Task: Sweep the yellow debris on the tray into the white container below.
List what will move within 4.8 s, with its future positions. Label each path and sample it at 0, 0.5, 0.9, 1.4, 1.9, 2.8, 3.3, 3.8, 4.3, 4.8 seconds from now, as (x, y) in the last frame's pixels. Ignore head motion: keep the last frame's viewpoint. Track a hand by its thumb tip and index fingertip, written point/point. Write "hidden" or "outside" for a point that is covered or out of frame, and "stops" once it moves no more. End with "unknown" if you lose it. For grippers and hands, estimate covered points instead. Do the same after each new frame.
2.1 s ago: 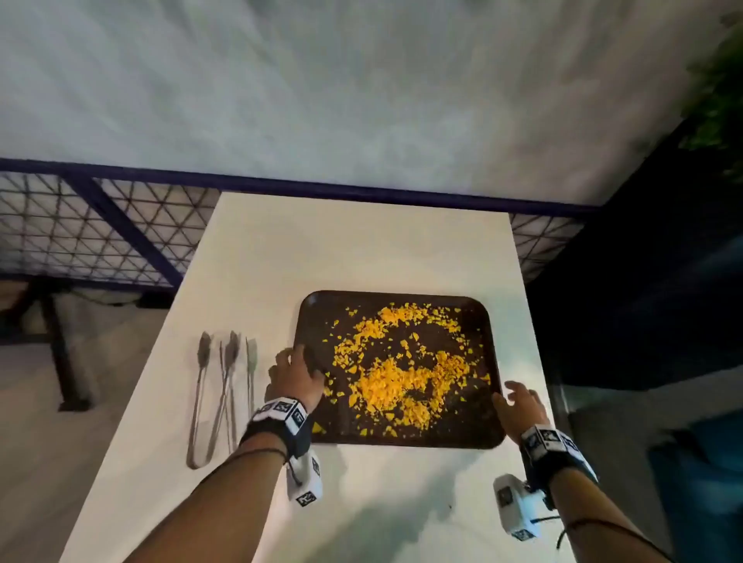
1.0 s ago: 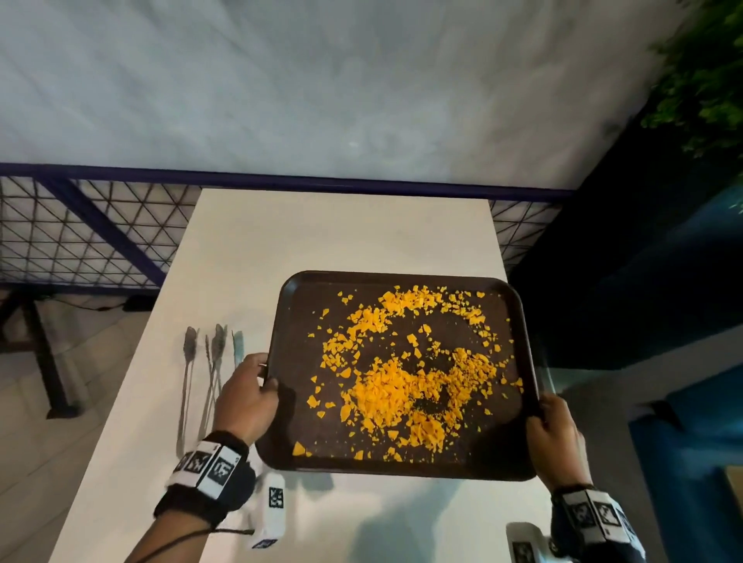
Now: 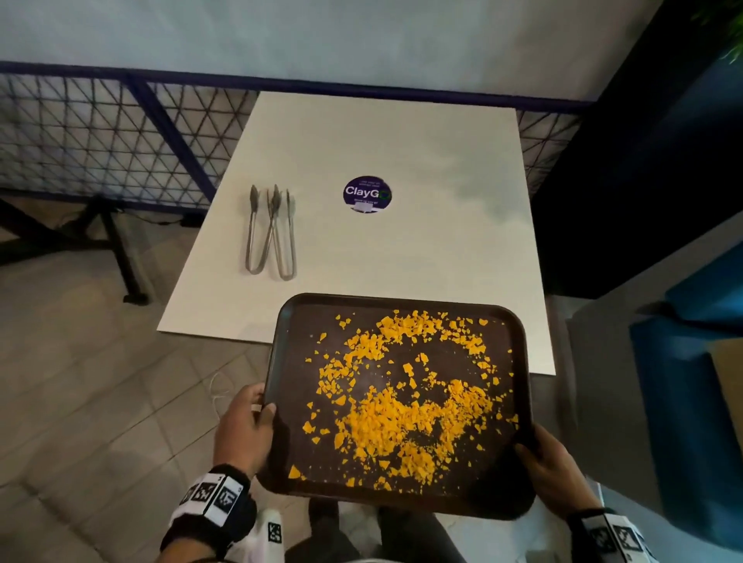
dark brown plastic tray: (398, 399) (340, 514) (342, 518) (344, 420) (348, 405) stops
yellow crumb debris: (404, 406) (346, 519) (344, 522) (346, 424) (348, 406) (357, 406) (346, 404) (354, 415) (353, 416) (326, 408)
left hand: (272, 407)/(271, 388) (213, 518)/(216, 497) (228, 531)/(230, 518) (267, 429)/(267, 423) (281, 408)/(279, 398) (363, 383)/(360, 359) (325, 372)/(317, 353) (367, 388)/(367, 366) (357, 399)/(352, 376) (356, 420)/(355, 396)
right hand: (515, 451)/(506, 433) outside/(448, 554) (444, 553)/(432, 537) (413, 455)/(407, 441) (405, 427)/(399, 419) (395, 424)/(391, 415) (403, 425)/(395, 419) (401, 425)/(397, 416) stops

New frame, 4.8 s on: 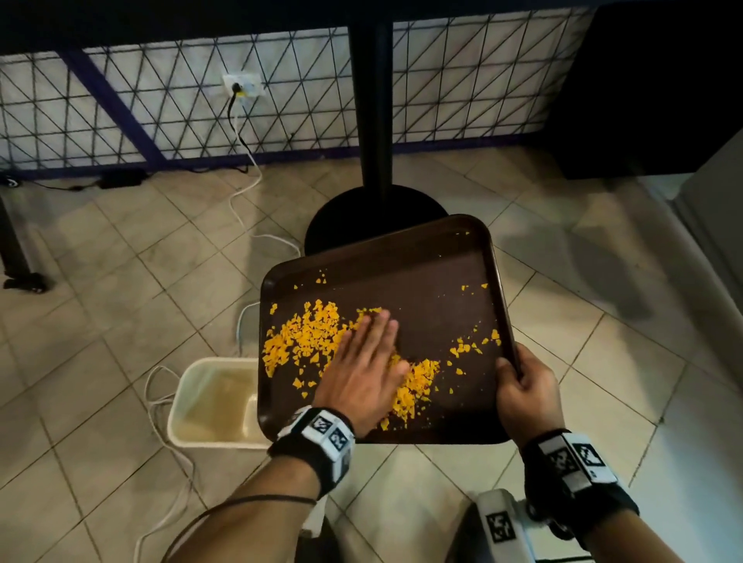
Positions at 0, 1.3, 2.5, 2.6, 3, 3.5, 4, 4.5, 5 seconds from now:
dark brown plastic tray: (384, 338) (389, 328) (389, 332) (389, 330) (393, 321) (388, 318) (373, 319) stops
yellow crumb debris: (337, 351) (310, 353) (347, 400) (340, 398) (338, 382) (336, 384) (323, 396) stops
left hand: (404, 362)/(391, 319) (382, 383)/(373, 337) (359, 313)/(343, 282) (336, 293)/(325, 264) (303, 338)/(304, 308) (294, 361)/(290, 327) (306, 293)/(296, 262) (298, 344)/(287, 309) (286, 363)/(282, 335)
right hand: (501, 359)/(490, 341) (503, 353)/(491, 337) (502, 356)/(493, 339) (504, 356)/(494, 339) (506, 348)/(494, 333) (499, 345)/(486, 336) (480, 345)/(467, 339) stops

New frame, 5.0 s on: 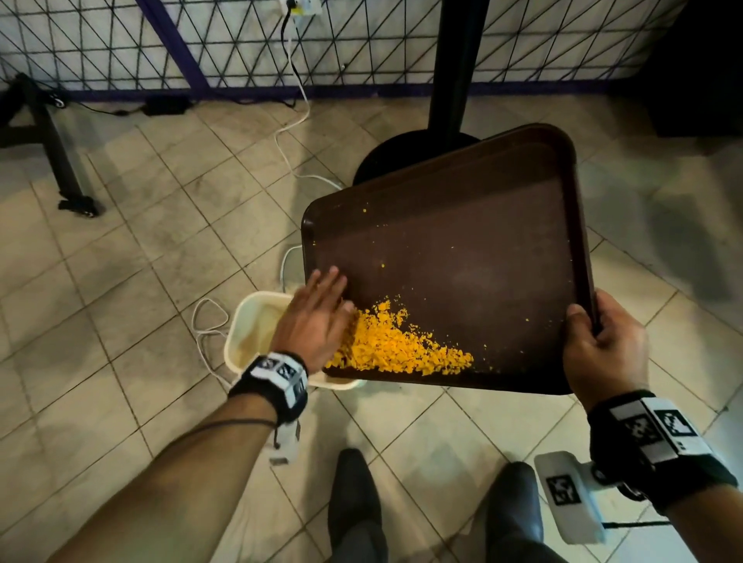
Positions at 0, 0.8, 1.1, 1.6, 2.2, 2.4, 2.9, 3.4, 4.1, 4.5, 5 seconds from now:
dark brown plastic tray: (448, 267) (444, 259) (443, 258) (442, 259) (444, 261) (444, 261) (442, 259) (441, 262) stops
yellow crumb debris: (385, 346) (378, 344) (386, 343) (382, 346) (386, 351) (389, 351) (394, 351) (378, 348) (356, 340) (357, 345) (347, 345)
left hand: (350, 304)/(343, 275) (335, 293)/(324, 261) (355, 331)/(344, 303) (382, 249)/(361, 220) (389, 262)/(370, 232) (381, 286)/(368, 254) (387, 325)/(365, 287) (415, 332)/(399, 285) (435, 383)/(437, 331) (476, 410)/(487, 353) (453, 400)/(458, 346)

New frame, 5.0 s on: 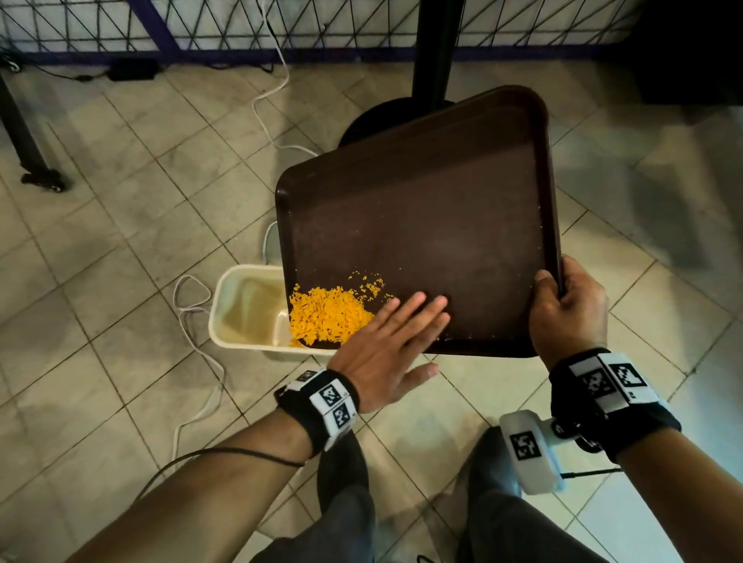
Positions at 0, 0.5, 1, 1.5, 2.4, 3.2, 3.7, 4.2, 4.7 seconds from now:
dark brown plastic tray: (418, 229) (419, 220) (426, 214) (428, 207) (436, 201) (426, 194) (428, 198) (423, 192) (427, 189)
yellow crumb debris: (329, 315) (327, 298) (314, 296) (310, 292) (335, 327) (337, 327) (291, 315) (296, 321) (306, 322)
left hand: (434, 366)/(440, 313) (349, 363)/(353, 321) (308, 332)/(310, 303) (340, 349)/(340, 312) (340, 302)/(327, 269) (344, 279)/(323, 247) (394, 280)/(375, 234) (422, 306)/(404, 252) (454, 334)/(441, 277)
right hand: (544, 269)/(533, 257) (549, 267)/(537, 255) (554, 264)/(541, 251) (558, 261)/(549, 247) (563, 260)/(550, 244) (556, 252)/(543, 238) (555, 254)/(543, 240) (547, 252)/(534, 240) (550, 250)/(535, 238)

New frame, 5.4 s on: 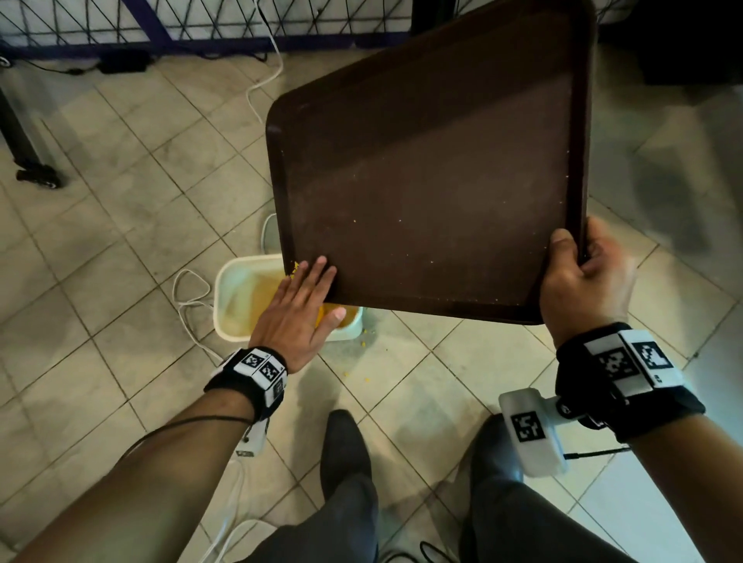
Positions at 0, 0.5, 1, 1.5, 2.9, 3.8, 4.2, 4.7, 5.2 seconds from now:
dark brown plastic tray: (430, 169) (434, 171) (433, 164) (429, 172) (449, 169) (460, 161) (460, 161) (446, 167) (436, 166)
left hand: (338, 309)/(329, 270) (321, 302)/(313, 269) (311, 289)/(303, 269) (331, 305)/(324, 287) (351, 302)/(324, 274) (320, 316)/(312, 286) (327, 309)/(325, 268) (419, 341)/(417, 296) (481, 339)/(482, 286)
right hand: (564, 230)/(547, 222) (569, 231)/(552, 226) (571, 226)/(555, 222) (565, 230)/(551, 227) (581, 231)/(565, 223) (595, 223)/(575, 220) (597, 225)/(576, 220) (576, 224)/(561, 218) (566, 226)/(550, 223)

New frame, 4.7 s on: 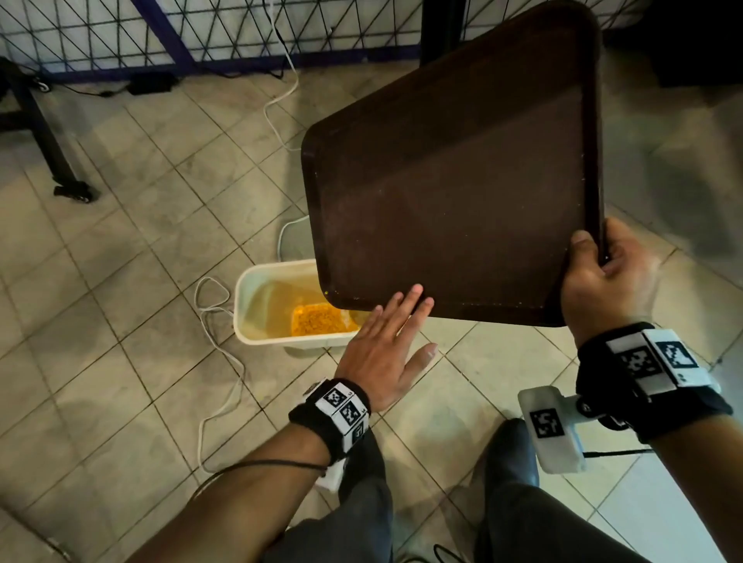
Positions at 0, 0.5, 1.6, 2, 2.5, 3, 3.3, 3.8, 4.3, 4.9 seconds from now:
dark brown plastic tray: (454, 176) (445, 176) (455, 170) (450, 173) (454, 170) (450, 179) (452, 180) (438, 187) (434, 184) (440, 183)
left hand: (431, 344)/(428, 301) (491, 341)/(491, 291) (339, 322)/(338, 280) (332, 304)/(324, 262) (333, 323)/(331, 280) (425, 348)/(449, 289) (349, 345)/(357, 291) (427, 227)/(401, 181) (453, 162)/(424, 116) (489, 254)/(465, 195)

